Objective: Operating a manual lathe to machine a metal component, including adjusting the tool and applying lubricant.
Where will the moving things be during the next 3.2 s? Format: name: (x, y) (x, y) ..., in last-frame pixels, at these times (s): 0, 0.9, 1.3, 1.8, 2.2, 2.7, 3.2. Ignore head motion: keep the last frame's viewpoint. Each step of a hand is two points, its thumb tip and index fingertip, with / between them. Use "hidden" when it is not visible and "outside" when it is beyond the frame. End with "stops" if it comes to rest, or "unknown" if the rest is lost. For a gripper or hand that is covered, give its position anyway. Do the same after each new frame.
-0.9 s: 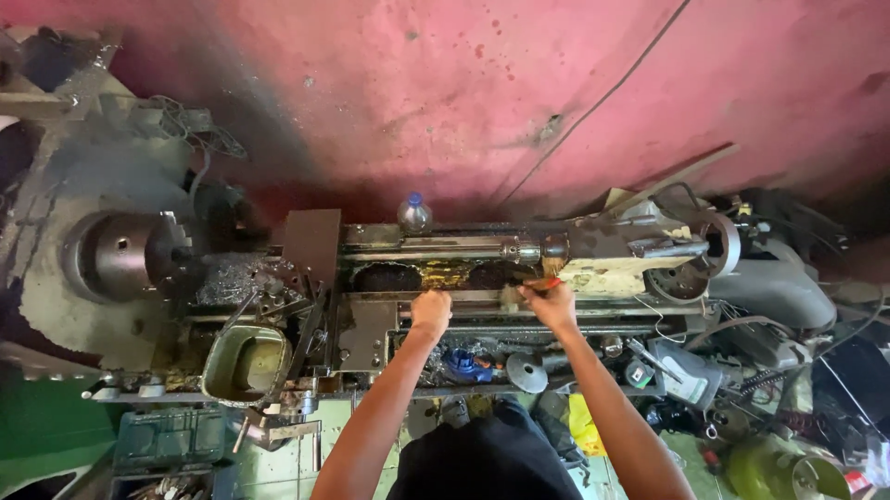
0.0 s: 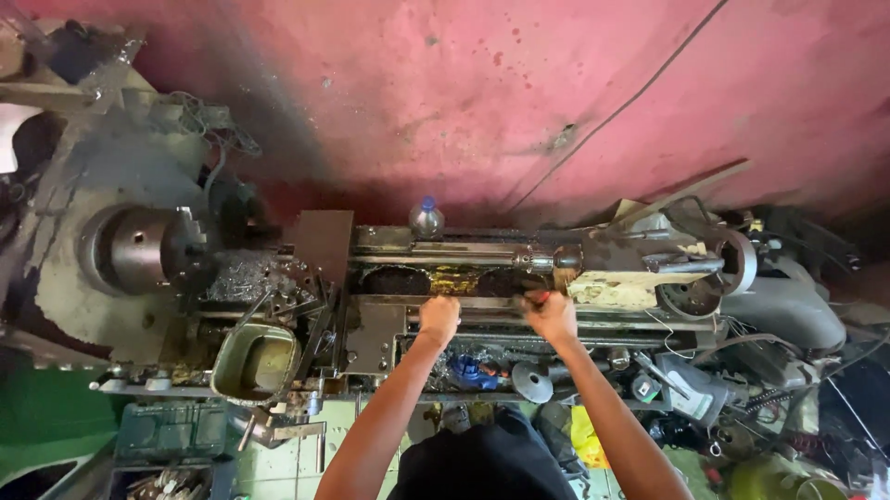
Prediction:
red-handled brush: (534, 300) (550, 290) (540, 298) (540, 303) (528, 306) stops
right hand: (517, 306)/(527, 309) (549, 290)/(553, 306) (530, 304)/(535, 297) (532, 305)/(535, 300) (522, 303)/(525, 297) (517, 317)/(523, 315) (521, 312)/(524, 304)

